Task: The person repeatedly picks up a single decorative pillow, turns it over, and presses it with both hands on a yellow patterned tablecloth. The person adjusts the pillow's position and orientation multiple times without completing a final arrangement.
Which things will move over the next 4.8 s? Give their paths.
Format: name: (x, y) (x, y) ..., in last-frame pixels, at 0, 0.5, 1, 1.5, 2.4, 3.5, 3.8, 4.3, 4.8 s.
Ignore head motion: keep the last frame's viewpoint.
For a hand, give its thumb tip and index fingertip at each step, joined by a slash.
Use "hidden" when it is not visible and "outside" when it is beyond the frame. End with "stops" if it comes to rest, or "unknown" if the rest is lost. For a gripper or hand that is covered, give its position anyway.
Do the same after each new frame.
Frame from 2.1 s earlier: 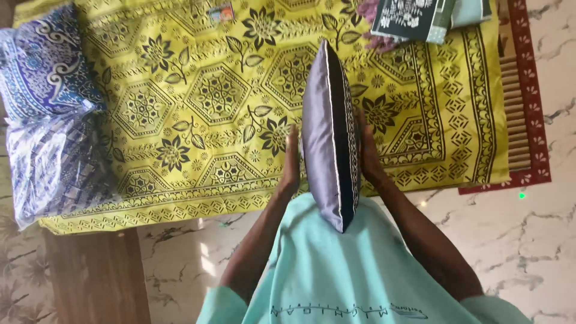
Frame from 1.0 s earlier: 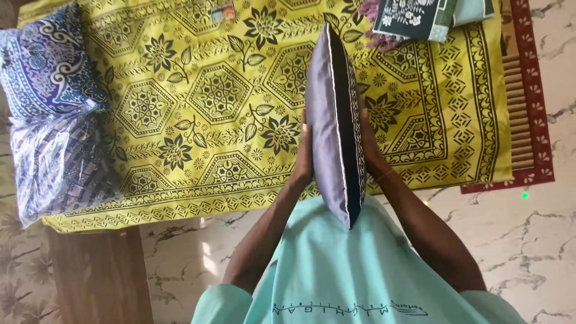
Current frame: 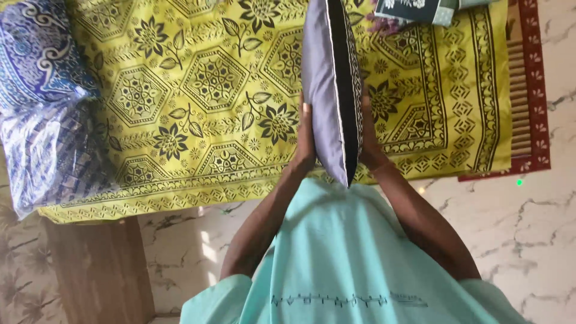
dark embroidered cushion with gray satin back: (332, 86) (346, 102) (352, 70) (347, 111) (353, 119) (354, 96) (345, 119) (330, 108) (329, 96)
left hand: (306, 112)/(305, 96) (285, 111)/(286, 100) (307, 112)/(302, 66) (316, 148)/(311, 121) (328, 100)/(316, 84) (309, 113)/(303, 53) (295, 104)/(297, 58) (309, 91)/(299, 64) (315, 119)/(298, 87)
right hand: (354, 121)/(363, 88) (418, 91)/(413, 75) (397, 81)/(403, 49) (387, 126)/(383, 104) (397, 99)/(395, 82) (375, 101)/(371, 71) (373, 101)/(367, 70) (353, 90)/(357, 60) (359, 109)/(360, 79)

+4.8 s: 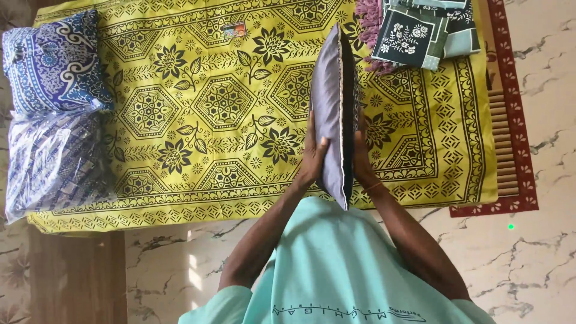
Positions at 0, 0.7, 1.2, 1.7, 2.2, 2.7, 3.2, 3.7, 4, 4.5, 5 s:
dark embroidered cushion with gray satin back: (336, 115) (333, 126) (321, 144) (324, 147) (317, 153) (323, 146) (278, 137) (290, 140) (285, 142) stops
left hand: (322, 134)/(307, 107) (291, 145)/(285, 123) (308, 156)/(296, 136) (299, 129)/(289, 108) (295, 139)/(282, 118) (328, 173)/(294, 131) (236, 172)/(231, 163) (252, 179)/(250, 169) (246, 171)/(236, 163) (300, 163)/(289, 139) (296, 167)/(283, 144)
right hand: (362, 128)/(364, 103) (383, 138)/(382, 115) (344, 149)/(346, 124) (356, 122)/(350, 97) (343, 129)/(341, 104) (356, 152)/(344, 153) (333, 161)/(336, 154) (344, 175)/(346, 173) (366, 164)/(377, 155) (313, 146)/(332, 124) (328, 102)/(351, 86)

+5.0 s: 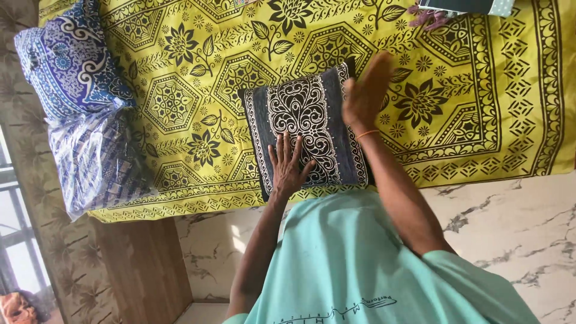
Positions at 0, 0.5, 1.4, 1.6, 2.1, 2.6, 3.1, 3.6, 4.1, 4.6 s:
left hand: (315, 161)/(298, 135) (315, 162)/(296, 136) (314, 159)/(293, 133) (313, 159)/(293, 132) (309, 160)/(288, 133) (304, 164)/(289, 134) (308, 158)/(299, 128) (293, 141)/(277, 113) (280, 108)/(255, 83) (303, 113)/(284, 85)
right hand: (350, 85)/(378, 59) (309, 93)/(325, 68) (330, 142)/(339, 116) (329, 160)/(338, 133) (347, 168)/(358, 140) (319, 145)/(331, 122) (322, 143)/(331, 121) (313, 140)/(320, 117) (313, 144)/(320, 122) (313, 145)/(321, 122)

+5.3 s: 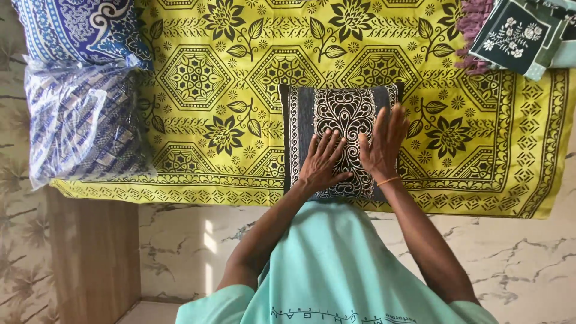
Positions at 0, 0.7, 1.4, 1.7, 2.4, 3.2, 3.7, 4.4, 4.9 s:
left hand: (351, 175)/(342, 138) (351, 179)/(342, 141) (344, 163)/(335, 128) (334, 126)/(316, 98) (334, 127)/(317, 100) (341, 124)/(325, 95) (343, 147)/(336, 121) stops
right hand: (362, 134)/(384, 110) (329, 116)/(341, 92) (348, 109)/(362, 88) (367, 109)/(384, 89) (358, 102)/(375, 76) (352, 145)/(370, 123) (351, 141)/(366, 120) (366, 113)/(385, 92) (361, 134)/(382, 113)

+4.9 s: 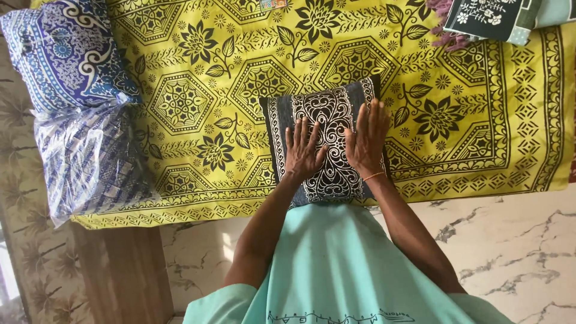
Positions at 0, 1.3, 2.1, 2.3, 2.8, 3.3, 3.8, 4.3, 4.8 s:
dark embroidered cushion with gray satin back: (328, 144) (328, 144) (328, 144) (328, 144) (328, 144) (328, 144) (331, 142) (320, 137) (316, 137)
left hand: (327, 146)/(315, 121) (323, 139)/(311, 113) (318, 165)/(306, 141) (320, 169)/(302, 143) (318, 171)/(299, 144) (318, 173)/(301, 145) (299, 158)/(277, 147) (284, 114)/(272, 106) (292, 168)/(283, 161)
right hand: (344, 132)/(360, 108) (345, 159)/(365, 132) (319, 134)/(330, 107) (318, 134)/(325, 109) (308, 121)/(319, 93) (338, 115)/(353, 92) (383, 133)/(392, 129) (356, 173)/(364, 185) (373, 110)/(378, 111)

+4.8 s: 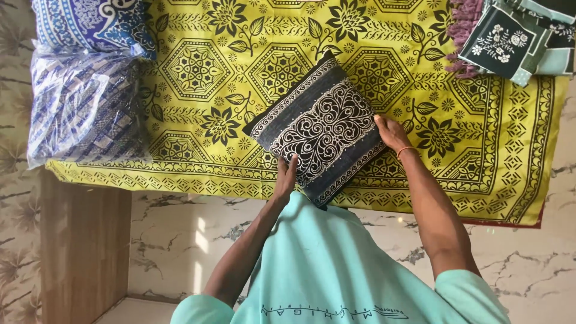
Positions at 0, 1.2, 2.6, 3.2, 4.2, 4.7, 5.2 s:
dark embroidered cushion with gray satin back: (320, 131) (307, 130) (313, 141) stops
left hand: (294, 157)/(283, 150) (273, 143)/(261, 138) (316, 149)/(304, 123) (317, 149)/(303, 123) (316, 148)/(300, 122) (303, 137)/(295, 116) (303, 117)/(284, 92)
right hand: (376, 116)/(378, 118) (362, 130)/(376, 122) (386, 95)/(428, 75) (326, 105)/(342, 82) (331, 101)/(348, 80) (312, 140)/(318, 119) (311, 148)/(316, 128)

